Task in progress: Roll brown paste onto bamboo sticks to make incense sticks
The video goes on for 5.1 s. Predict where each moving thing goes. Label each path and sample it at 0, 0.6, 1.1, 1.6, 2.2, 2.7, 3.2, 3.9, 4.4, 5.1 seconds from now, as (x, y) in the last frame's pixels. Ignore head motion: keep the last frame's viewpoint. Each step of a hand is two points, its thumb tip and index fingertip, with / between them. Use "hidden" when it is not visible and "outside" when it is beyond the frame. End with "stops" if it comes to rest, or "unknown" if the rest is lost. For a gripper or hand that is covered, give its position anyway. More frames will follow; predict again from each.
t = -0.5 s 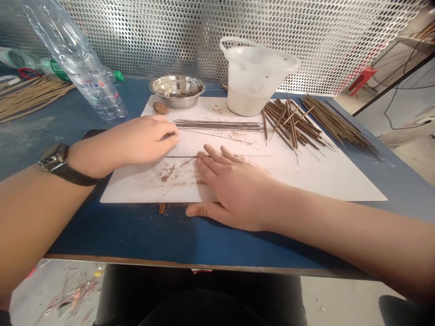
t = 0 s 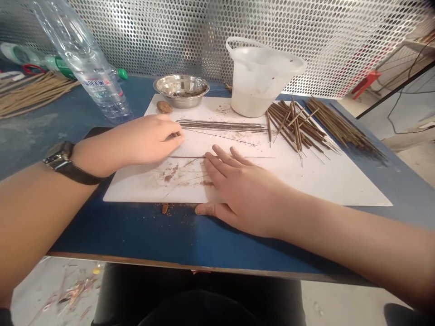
paste-coated bamboo incense stick: (217, 158) (217, 157) (221, 157) (222, 158) (223, 159) (224, 156) (226, 151) (228, 152) (222, 154) (213, 155)
left hand: (184, 142)/(185, 144) (185, 142)/(181, 147) (186, 142)/(181, 148) (188, 144)/(183, 147) (188, 144)/(184, 146) (189, 145)/(185, 145) (188, 147)/(187, 135) (188, 148)/(186, 135) (187, 148)/(185, 136) (188, 143)/(186, 138)
right hand: (189, 211)/(198, 163) (176, 217)/(192, 164) (176, 210)/(196, 164) (183, 216)/(199, 163) (191, 206)/(202, 156) (200, 198)/(203, 153) (203, 189)/(208, 150) (206, 186)/(211, 150) unknown

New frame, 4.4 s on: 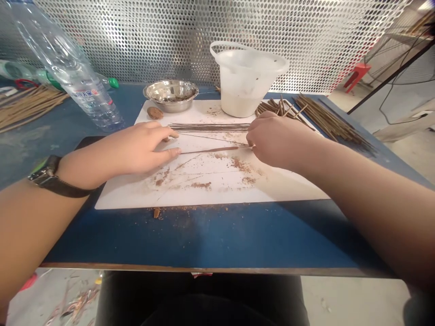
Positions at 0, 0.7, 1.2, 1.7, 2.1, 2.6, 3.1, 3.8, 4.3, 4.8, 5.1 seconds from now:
left hand: (179, 152)/(178, 139) (179, 146)/(178, 142) (181, 136)/(177, 143) (181, 135)/(178, 138) (182, 139)/(178, 140) unknown

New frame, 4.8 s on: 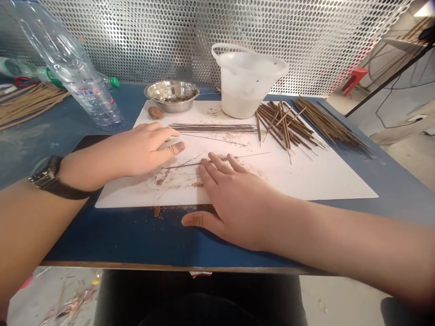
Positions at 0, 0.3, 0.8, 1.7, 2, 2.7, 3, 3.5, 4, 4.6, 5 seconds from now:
paste-coated bamboo incense stick: (217, 160) (210, 157) (218, 161) (214, 158) (205, 160) (206, 164) (202, 158) (209, 162) (210, 160) (209, 157) (210, 161)
right hand: (175, 210)/(193, 165) (178, 198)/(196, 160) (187, 206)/(201, 164) (250, 154)/(254, 162) (205, 170)/(200, 158) (169, 210)/(182, 166) (170, 193)/(182, 157) (169, 198)/(185, 162) (173, 196)/(191, 160) (177, 181)/(191, 147) (174, 197)/(191, 155)

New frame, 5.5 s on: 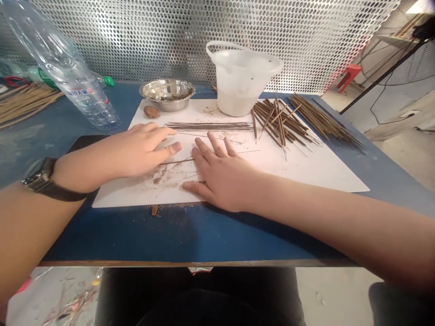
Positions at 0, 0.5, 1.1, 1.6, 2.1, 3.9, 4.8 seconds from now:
paste-coated bamboo incense stick: (207, 157) (210, 159) (213, 160) (211, 157) hidden (200, 164) (202, 161)
left hand: (180, 146)/(175, 133) (180, 147)/(175, 135) (183, 146)/(177, 139) (181, 147)/(179, 138) (181, 145)/(179, 143) unknown
right hand: (181, 191)/(191, 154) (189, 189)/(195, 157) (192, 186)/(199, 160) (197, 178)/(203, 157) unknown

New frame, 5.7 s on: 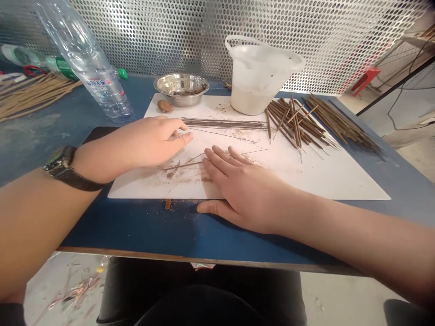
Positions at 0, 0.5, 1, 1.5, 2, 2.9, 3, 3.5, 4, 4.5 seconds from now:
paste-coated bamboo incense stick: (215, 158) (214, 161) (210, 159) (214, 164) (221, 161) (229, 155) (235, 162) stops
left hand: (189, 137)/(177, 144) (177, 137)/(176, 137) (180, 139)/(176, 139) (181, 139)/(177, 138) (181, 139)/(176, 137) (182, 139)/(177, 136) (182, 140)/(178, 137) stops
right hand: (194, 212)/(198, 162) (155, 218)/(167, 169) (146, 219)/(163, 168) (167, 192)/(174, 162) (256, 153)/(257, 160) (183, 200)/(185, 158) (186, 209)/(187, 163) (187, 196)/(188, 158) (189, 188)/(189, 154) (187, 199)/(189, 161)

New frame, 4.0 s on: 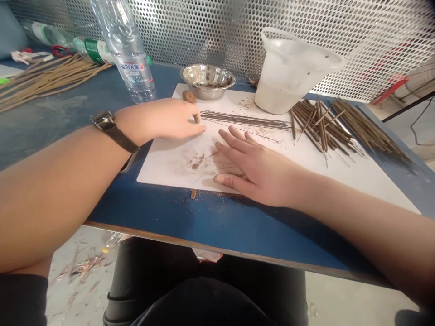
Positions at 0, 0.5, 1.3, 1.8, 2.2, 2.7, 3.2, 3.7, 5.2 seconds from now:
paste-coated bamboo incense stick: (260, 158) (261, 159) (263, 161) (264, 163) (261, 161) (262, 159) (256, 148) (255, 143) (260, 150)
left hand: (209, 132)/(200, 130) (208, 133)/(200, 131) (206, 133)/(200, 126) (206, 129)/(196, 128) (223, 140)/(217, 134) (228, 147)/(222, 140) (222, 138)/(218, 135) (219, 136)/(214, 133) (221, 136)/(212, 130)
right hand: (215, 179)/(211, 146) (212, 189)/(210, 154) (220, 193)/(207, 158) (263, 157)/(262, 142) (307, 168)/(302, 172) (301, 170)/(304, 173) (250, 176)/(245, 146) (238, 179)/(236, 141) (236, 191)/(232, 146)

